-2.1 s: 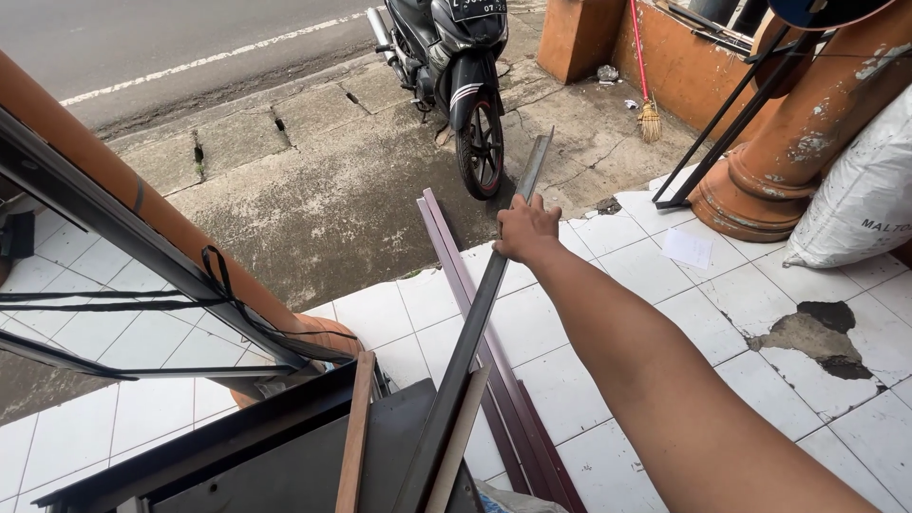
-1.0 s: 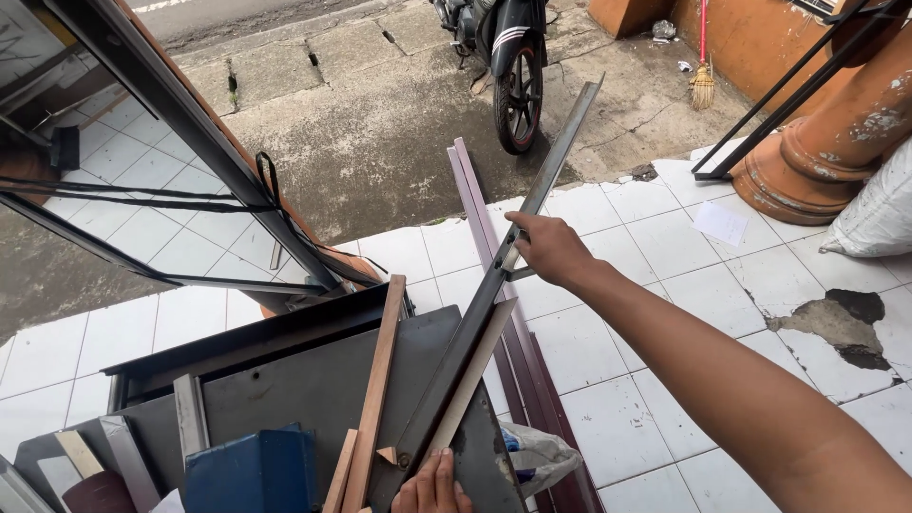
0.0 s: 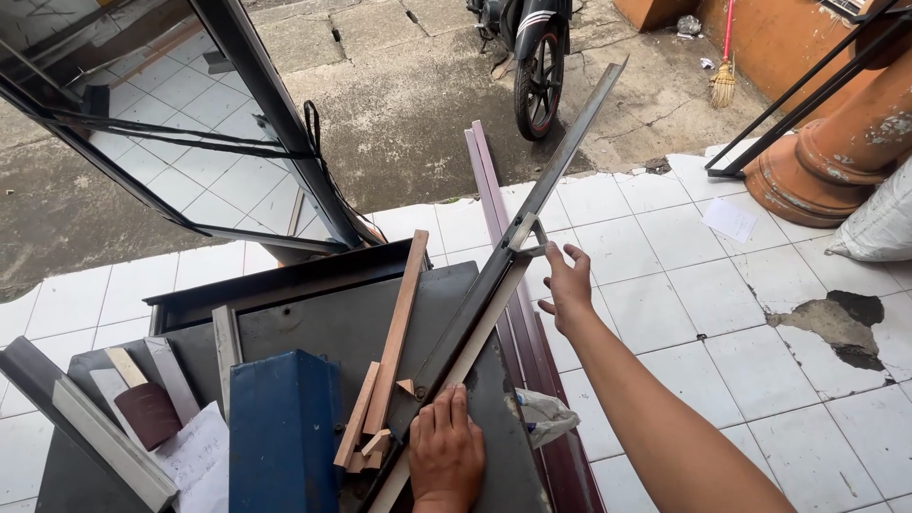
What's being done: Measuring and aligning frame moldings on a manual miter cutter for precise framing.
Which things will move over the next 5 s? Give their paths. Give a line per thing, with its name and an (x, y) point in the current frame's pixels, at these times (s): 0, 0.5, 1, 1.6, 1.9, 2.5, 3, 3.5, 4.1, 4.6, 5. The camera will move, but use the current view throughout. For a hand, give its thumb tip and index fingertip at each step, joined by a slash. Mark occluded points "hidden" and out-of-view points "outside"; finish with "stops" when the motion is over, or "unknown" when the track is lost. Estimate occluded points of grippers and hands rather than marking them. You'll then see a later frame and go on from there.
short beige molding with gold trim: (456, 376) (456, 376) (458, 377) (459, 376) (456, 375) (420, 433) (419, 431) (412, 447) (399, 397) (403, 432) (422, 429)
left hand: (467, 420)/(461, 387) (467, 420)/(462, 387) (468, 419)/(463, 388) (470, 418)/(464, 386) (465, 420)/(459, 388) (477, 417)/(463, 397) outside outside outside outside outside
right hand: (552, 243)/(563, 248) (546, 227)/(547, 240) (546, 232)/(543, 246) (536, 266)/(525, 264) (537, 307)/(534, 291) outside/(392, 501) outside/(388, 511) outside/(381, 502) (338, 506)/(368, 443) outside/(370, 482) outside/(388, 495)

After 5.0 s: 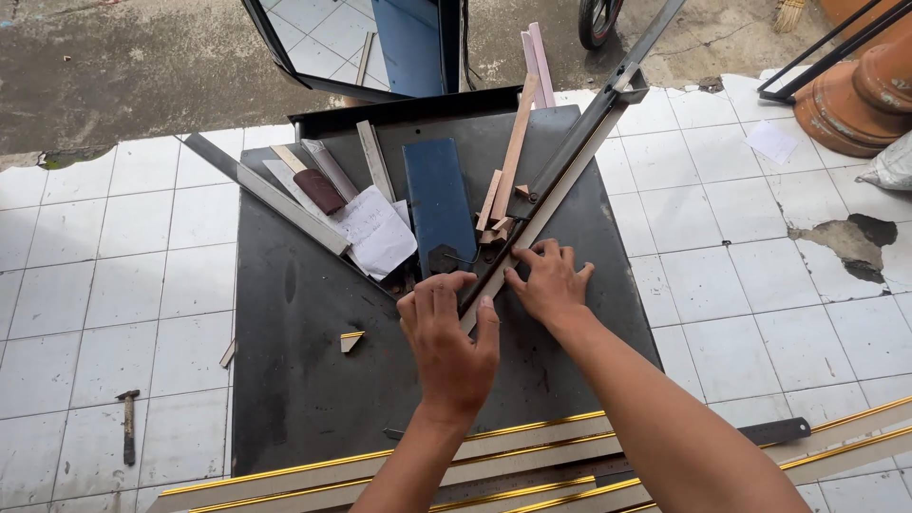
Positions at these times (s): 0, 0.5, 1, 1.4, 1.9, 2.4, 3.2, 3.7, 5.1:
short beige molding with gold trim: (543, 215) (571, 168) (575, 170) (577, 171) (563, 191) stops
left hand: (478, 298)/(477, 280) (580, 208)/(576, 184) (573, 188)/(575, 179) (571, 187)/(580, 177) (575, 186)/(582, 173) stops
right hand: (508, 269)/(517, 256) (527, 265)/(537, 262) (596, 249)/(590, 254) (681, 87)/(669, 100) (648, 80)/(643, 86) (663, 73)/(641, 93) (656, 103)/(646, 109) (599, 97)/(613, 86) (606, 86)/(607, 72)

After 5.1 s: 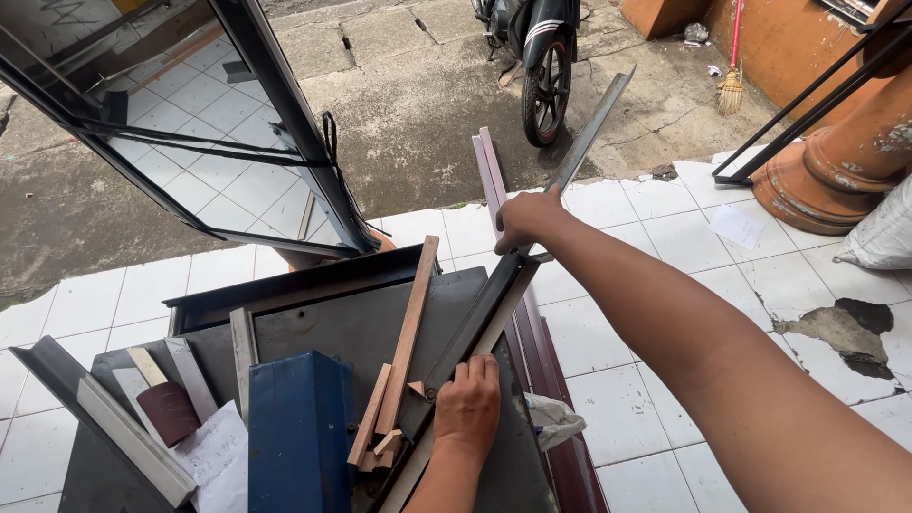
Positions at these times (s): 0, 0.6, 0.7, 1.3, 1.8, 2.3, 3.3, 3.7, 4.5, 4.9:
metal sliding stop block: (533, 249) (535, 250) (534, 248) (537, 248) (536, 251) (534, 252) hidden hidden (535, 229) (535, 229)
short beige molding with gold trim: (463, 385) (463, 384) (463, 383) (464, 383) (462, 383) (460, 383) (461, 384) (463, 384) (451, 399) (455, 371)
left hand: (479, 373)/(484, 358) (478, 375)/(485, 357) (478, 376)/(485, 356) (480, 375)/(486, 356) (478, 374)/(486, 357) (478, 377)/(485, 358) (478, 378)/(485, 357) (477, 378)/(484, 358) (479, 397)/(480, 361) outside
right hand: (499, 253)/(504, 232) (512, 246)/(502, 234) (494, 251)/(501, 237) (516, 244)/(499, 234) (503, 261)/(507, 233) (501, 261)/(503, 241) (502, 247)/(518, 241) (507, 247)/(515, 237) (508, 258)/(514, 249) outside/(427, 498)

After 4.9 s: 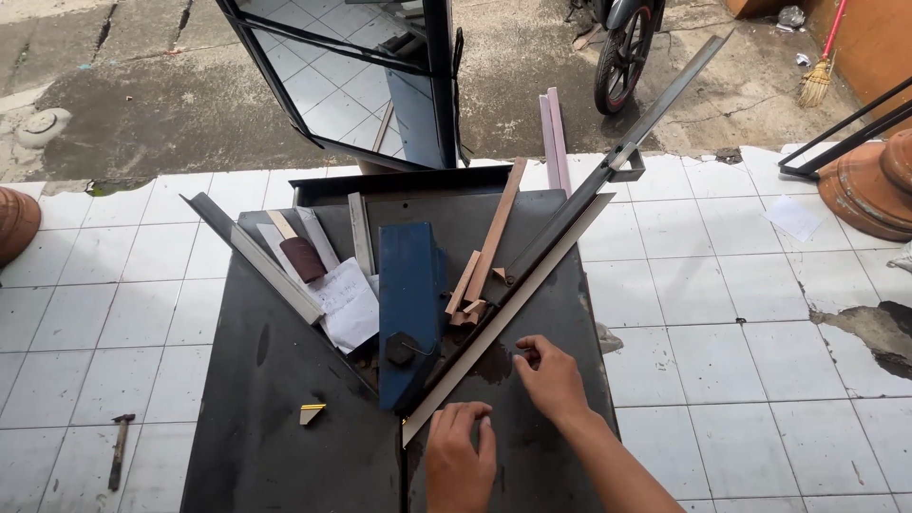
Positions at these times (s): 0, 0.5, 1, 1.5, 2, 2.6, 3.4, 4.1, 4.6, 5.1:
metal sliding stop block: (624, 162) (624, 162) (626, 163) (676, 103) stops
short beige molding with gold trim: (503, 316) (503, 316) (503, 316) (503, 316) (503, 316) (517, 318) (435, 498) outside stops
left hand: (490, 416)/(493, 403) (546, 391)/(548, 360) (609, 304)/(597, 270) (580, 298)/(577, 294) (610, 300)/(597, 264) (484, 429)/(478, 384) outside outside outside outside
right hand: (520, 352)/(519, 342) (585, 282)/(582, 275) (650, 168)/(632, 189) (698, 110)/(690, 115) (655, 134)/(652, 134) (529, 403)/(528, 391) outside outside outside outside

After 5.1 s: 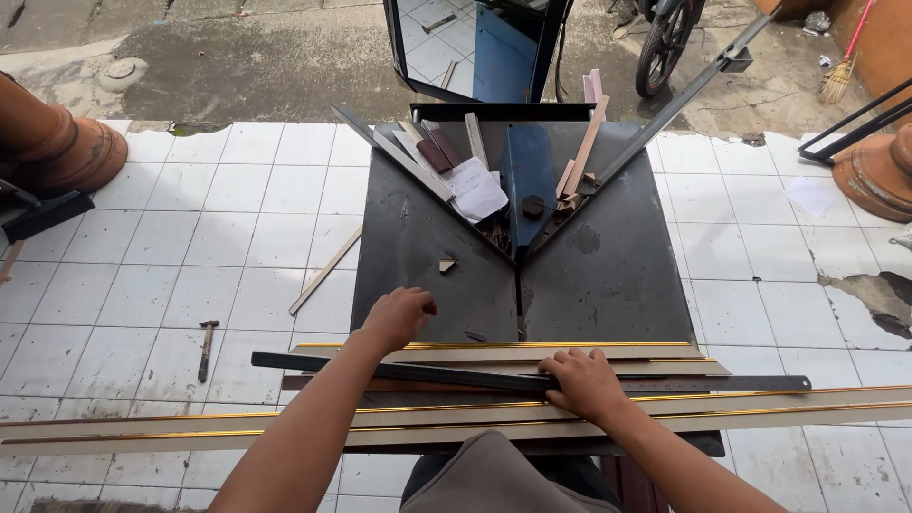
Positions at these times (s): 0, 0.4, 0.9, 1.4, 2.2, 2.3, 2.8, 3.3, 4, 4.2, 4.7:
longer beige molding with gold trim and black back: (442, 375) (407, 356) (433, 218) (435, 205) (430, 190) (430, 191) (430, 191) (431, 192) (427, 181) (425, 189) (423, 194)
tiny dark molding offcut: hidden hidden hidden hidden hidden hidden hidden hidden (528, 255) (528, 255) (546, 278)
left hand: (429, 314)/(434, 311) (491, 321)/(495, 313) (467, 293)/(456, 257) (500, 270)/(479, 244) (493, 254)/(469, 238) (492, 252)/(466, 238) (497, 255)/(464, 226) (499, 255)/(464, 227) (495, 240)/(463, 214) (497, 250)/(464, 223) (493, 265)/(469, 241)
right hand: (547, 389)/(545, 369) (557, 369)/(568, 356) (527, 304)/(523, 291) (530, 287)/(538, 280) (576, 261)/(581, 244) (577, 261)/(580, 245) (579, 261)/(581, 244) (579, 261)/(581, 244) (574, 247)/(577, 230) (576, 257)/(579, 239) (542, 281)/(544, 282)

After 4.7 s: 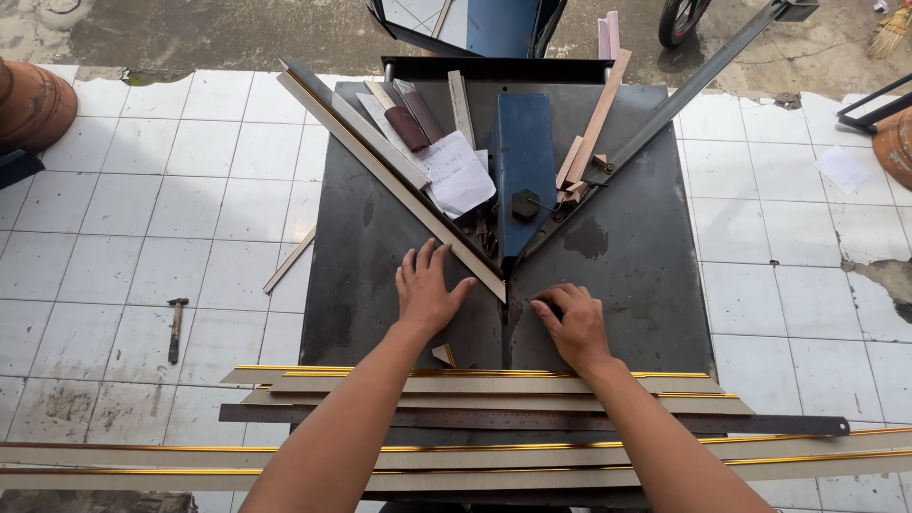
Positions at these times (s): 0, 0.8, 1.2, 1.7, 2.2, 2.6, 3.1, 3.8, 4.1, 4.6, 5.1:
longer beige molding with gold trim and black back: (392, 185) (395, 187) (395, 187) (395, 187) (395, 187) (395, 187) (400, 190) (382, 200) (378, 173) (569, 366) (503, 394)
small triangular molding offcut with gold edge: (443, 353) (409, 361) (626, 314) (742, 257) hidden hidden hidden hidden hidden hidden hidden
tiny dark molding offcut: (537, 304) (576, 308) (602, 311) (736, 261) hidden hidden hidden hidden hidden hidden hidden
left hand: (474, 281)/(447, 248) (421, 362)/(418, 346) (597, 324)/(582, 299) (736, 290)/(738, 259) (730, 285)/(732, 261) (687, 237)/(687, 251) (417, 314)/(422, 299) (349, 337)/(361, 327) (400, 278)/(384, 274) (414, 379)/(410, 376) (332, 435)/(268, 416)
right hand: (533, 302)/(536, 301) (476, 365)/(485, 373) (605, 299)/(581, 298) (733, 247)/(715, 243) (675, 219)/(656, 225) (753, 237)/(710, 225) (445, 287)/(442, 253) (442, 291)/(453, 279) (388, 307)/(396, 310) (531, 397)/(522, 373) (503, 426)/(494, 397)

